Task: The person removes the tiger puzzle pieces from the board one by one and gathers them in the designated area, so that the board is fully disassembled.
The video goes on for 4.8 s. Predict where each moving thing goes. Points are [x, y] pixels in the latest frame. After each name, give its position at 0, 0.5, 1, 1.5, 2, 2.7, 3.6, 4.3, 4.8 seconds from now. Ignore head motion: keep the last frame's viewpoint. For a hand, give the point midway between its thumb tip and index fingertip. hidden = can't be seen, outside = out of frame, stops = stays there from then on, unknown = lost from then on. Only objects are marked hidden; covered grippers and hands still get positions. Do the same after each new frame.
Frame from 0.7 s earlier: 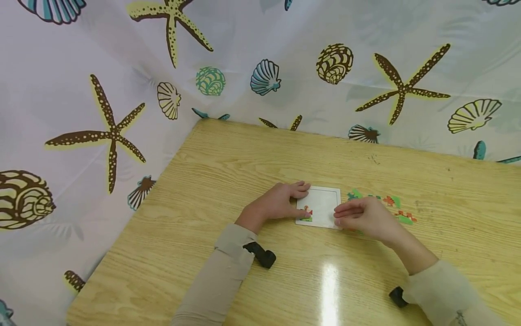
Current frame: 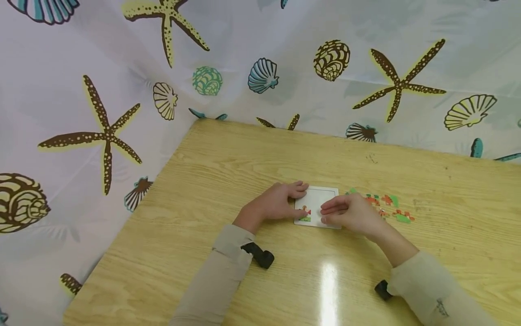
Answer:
green and orange puzzle piece: [304, 215] [304, 215] [304, 215] [306, 214] [305, 214] [307, 213] [315, 211] [326, 213] [334, 211]
right hand: [302, 208] [299, 207] [294, 206] [292, 205] [292, 204] [293, 202] [302, 203] [312, 205] [321, 205]

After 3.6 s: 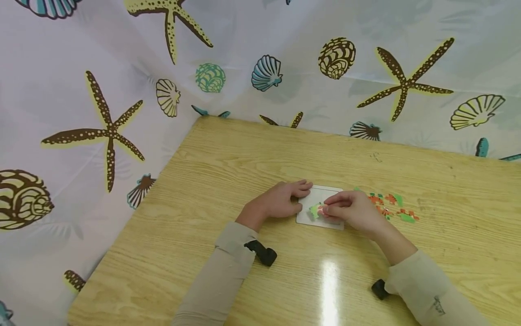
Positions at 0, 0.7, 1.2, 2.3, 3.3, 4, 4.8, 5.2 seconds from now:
green and orange puzzle piece: [317, 211] [328, 213] [336, 211] [354, 216] [373, 220] [383, 223] [396, 228] [403, 231]
right hand: [304, 203] [315, 204] [323, 205] [339, 209] [356, 213] [366, 216] [377, 221] [382, 224]

